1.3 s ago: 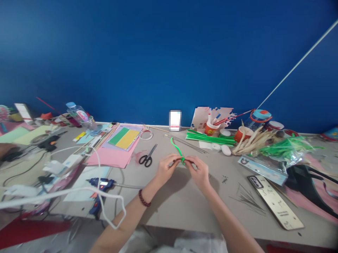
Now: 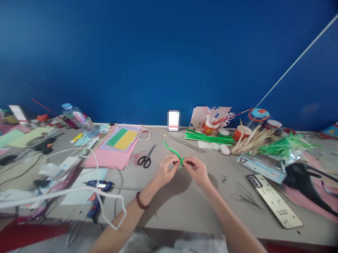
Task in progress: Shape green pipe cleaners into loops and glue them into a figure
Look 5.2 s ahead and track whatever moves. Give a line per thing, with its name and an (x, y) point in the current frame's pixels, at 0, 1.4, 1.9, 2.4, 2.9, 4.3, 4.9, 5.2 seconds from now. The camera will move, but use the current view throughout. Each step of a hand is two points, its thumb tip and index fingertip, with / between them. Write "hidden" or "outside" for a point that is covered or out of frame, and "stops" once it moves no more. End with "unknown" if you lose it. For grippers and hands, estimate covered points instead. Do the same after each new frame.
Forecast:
green pipe cleaner figure: (181, 160) (180, 159) (182, 160) (182, 161) (183, 161) (180, 161) (163, 152) (168, 159)
left hand: (179, 164)/(181, 165) (178, 161)/(176, 160) (177, 161)/(180, 161) (178, 163)/(182, 163) (179, 163)/(182, 164) (181, 161)/(180, 160) (163, 148)/(162, 150) (167, 150)/(167, 152)

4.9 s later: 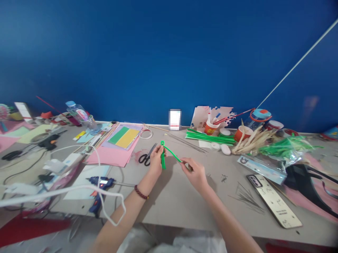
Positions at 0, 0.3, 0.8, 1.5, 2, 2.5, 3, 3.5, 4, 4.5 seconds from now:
green pipe cleaner figure: (164, 150) (169, 157) (181, 159) (177, 160) (177, 163) (181, 164) (184, 161) stops
left hand: (164, 147)/(163, 148) (168, 148)/(168, 150) (179, 158)/(179, 159) (177, 156)/(175, 156) (179, 160)/(179, 159) (181, 160)/(180, 162) (182, 160)/(180, 159) stops

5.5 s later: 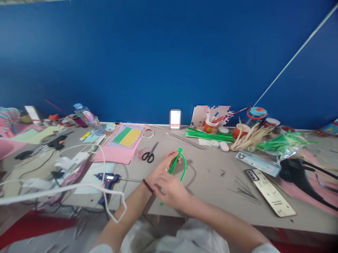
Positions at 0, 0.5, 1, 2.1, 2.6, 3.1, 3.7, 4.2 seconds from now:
green pipe cleaner figure: (179, 157) (180, 158) (181, 159) (191, 179) (178, 194) (168, 156) (171, 153) (168, 150)
blue hot glue gun: (109, 181) (108, 181) (106, 181) (133, 138) (195, 141) (197, 150) stops
left hand: (180, 153)/(179, 155) (180, 155)/(180, 156) (182, 156)/(181, 157) (189, 174)/(189, 173) (175, 187)/(177, 188) (171, 148)/(172, 150) (173, 152)/(171, 152) (169, 148)/(166, 149)
right hand: (156, 186)/(154, 188) (99, 200)/(111, 192) (99, 195)/(110, 192) (128, 150)/(134, 155) (187, 148)/(188, 149) (190, 159)/(188, 152) (191, 159)/(189, 158) (195, 154)/(191, 156)

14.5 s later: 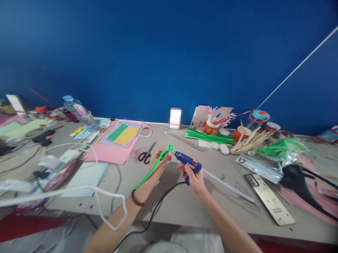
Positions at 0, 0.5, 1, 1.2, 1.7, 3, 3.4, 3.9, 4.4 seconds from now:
green pipe cleaner figure: (164, 154) (165, 155) (165, 155) (165, 155) (164, 155) (165, 156) (173, 155) (164, 151) (166, 155)
blue hot glue gun: (190, 163) (188, 164) (189, 164) (189, 164) (188, 164) (194, 162) (200, 158) (194, 162) (193, 163)
right hand: (186, 164)/(179, 168) (184, 167)/(181, 173) (184, 167)/(183, 176) (184, 167)/(183, 176) (184, 167)/(182, 175) (191, 163)/(182, 163) (201, 158)/(191, 161) (191, 163)/(184, 167) (190, 164)/(184, 168)

